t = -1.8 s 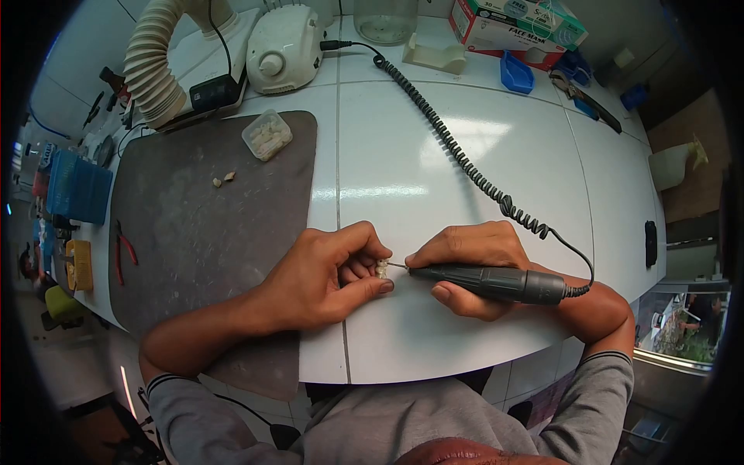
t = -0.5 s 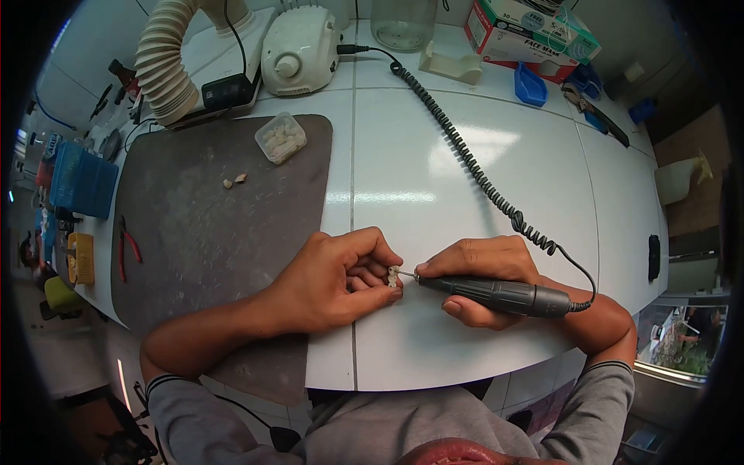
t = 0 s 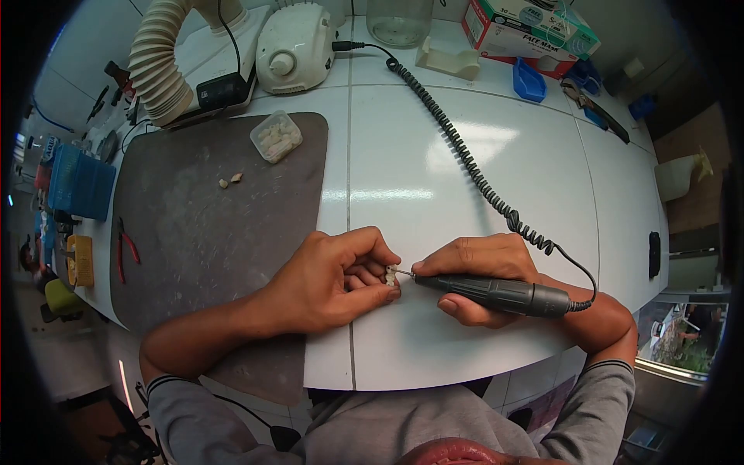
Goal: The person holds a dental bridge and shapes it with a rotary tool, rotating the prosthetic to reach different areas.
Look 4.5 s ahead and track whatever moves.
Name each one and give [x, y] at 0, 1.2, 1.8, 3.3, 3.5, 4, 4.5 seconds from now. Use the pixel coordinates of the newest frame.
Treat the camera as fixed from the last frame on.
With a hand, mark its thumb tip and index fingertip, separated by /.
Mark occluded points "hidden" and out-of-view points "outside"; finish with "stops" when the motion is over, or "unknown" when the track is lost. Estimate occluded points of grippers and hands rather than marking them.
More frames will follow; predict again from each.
black rotary tool handpiece: [495, 293] [496, 295] [508, 291] [494, 296] [492, 298] [497, 304] [495, 309]
right hand: [441, 302]/[422, 268] [443, 303]/[424, 271] [461, 303]/[434, 269] [447, 312]/[420, 276] [445, 312]/[418, 277] [449, 313]/[426, 279] [446, 315]/[423, 284]

